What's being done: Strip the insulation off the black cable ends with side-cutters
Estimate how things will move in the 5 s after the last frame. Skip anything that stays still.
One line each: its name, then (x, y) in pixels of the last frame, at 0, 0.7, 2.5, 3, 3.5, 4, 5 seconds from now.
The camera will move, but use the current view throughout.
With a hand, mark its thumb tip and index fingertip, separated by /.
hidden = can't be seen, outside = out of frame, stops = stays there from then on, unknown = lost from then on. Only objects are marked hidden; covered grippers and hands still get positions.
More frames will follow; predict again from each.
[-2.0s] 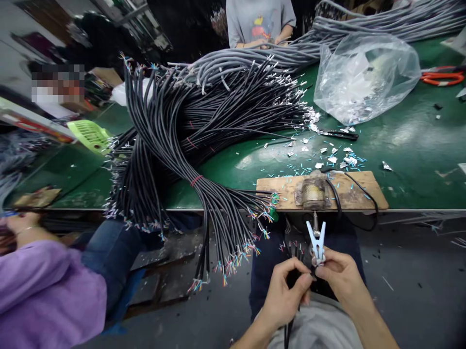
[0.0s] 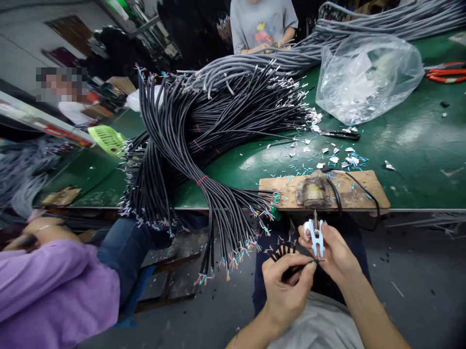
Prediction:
small bunch of black cables: (290, 271) (289, 289) hidden hidden (411, 106) stops
tied black cable bundle with colored wire tips: (201, 180) (201, 180) (201, 180) (201, 180) (199, 179) (193, 178) (212, 170)
black side-cutters: (341, 135) (341, 135) (341, 135) (341, 135) (341, 135) (334, 127) (341, 129)
left hand: (312, 265)/(316, 266) (321, 284)/(322, 286) outside/(205, 332) (188, 301)/(198, 299) (212, 225)/(225, 223) (221, 219)/(226, 214) (265, 176)/(274, 180)
right hand: (320, 223)/(308, 237) (324, 259)/(315, 263) unknown

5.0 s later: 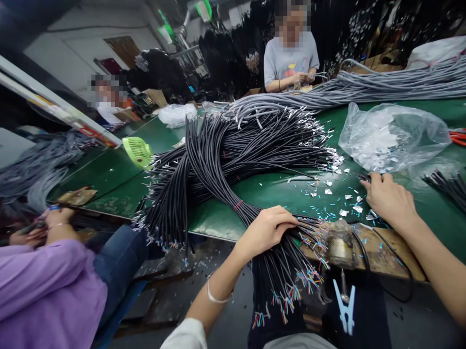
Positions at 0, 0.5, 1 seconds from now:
left hand: (294, 225)/(302, 229) (305, 219)/(305, 219) (303, 211)/(305, 216)

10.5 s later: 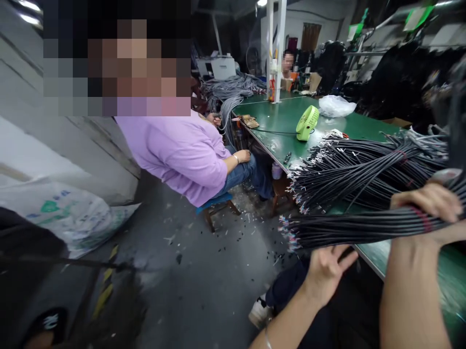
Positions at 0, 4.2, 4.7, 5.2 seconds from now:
tied black cable bundle with colored wire tips: (421, 221) (391, 241) (388, 234) (331, 166)
left hand: (337, 280)/(339, 236) (318, 257)/(331, 259) (295, 236)/(296, 241) (288, 189)/(294, 184)
right hand: (462, 206)/(435, 186) (426, 229)/(407, 211) (419, 212)/(397, 206) (365, 191)/(364, 187)

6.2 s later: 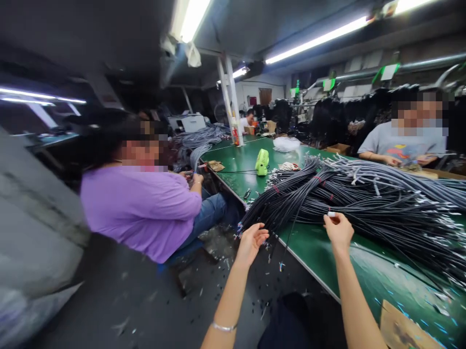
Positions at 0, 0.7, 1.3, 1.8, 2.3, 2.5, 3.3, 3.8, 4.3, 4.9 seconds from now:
tied black cable bundle with foil tips: (330, 208) (343, 217) (328, 226) (312, 235) (307, 238) (311, 239) stops
single black cable: hidden hidden hidden hidden (371, 264) (371, 264) (362, 256) (360, 260) (360, 261) (365, 257)
left hand: (260, 226)/(262, 225) (275, 217)/(280, 217) (273, 219)/(282, 217) (275, 209)/(276, 209) (264, 220)/(266, 238) (285, 240)/(278, 251) outside outside outside outside

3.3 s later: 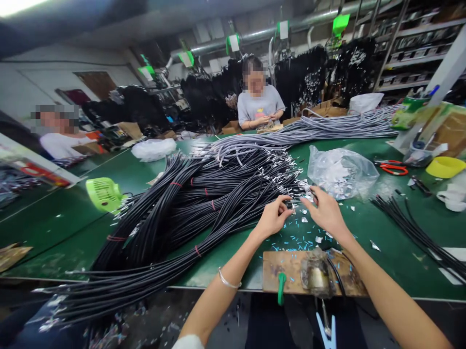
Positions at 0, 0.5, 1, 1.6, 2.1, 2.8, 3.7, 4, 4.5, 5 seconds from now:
black side-cutters: (314, 199) (309, 205) (309, 210) (312, 210) (311, 217) (313, 216) (314, 215) (314, 220) (305, 241) (317, 210)
single black cable: (248, 225) (244, 231) (245, 231) (246, 226) (245, 227) (246, 232) (247, 234) (243, 241) stops
left hand: (293, 212)/(296, 202) (293, 215)/(295, 214) (292, 216)/(294, 213) (288, 209)/(288, 212) (285, 209)/(287, 211) (288, 209)/(289, 212) (290, 216)/(293, 218) (292, 212)/(291, 228) (291, 221)/(286, 234) (287, 209)/(294, 215)
right hand: (306, 198)/(309, 192) (298, 205)/(299, 212) (296, 212)/(299, 214) (302, 207)/(303, 206) (298, 212)/(295, 212) (298, 210)/(299, 213) (298, 214)/(300, 220) (297, 221)/(295, 223) (312, 233)/(301, 239) (300, 211)/(303, 216)

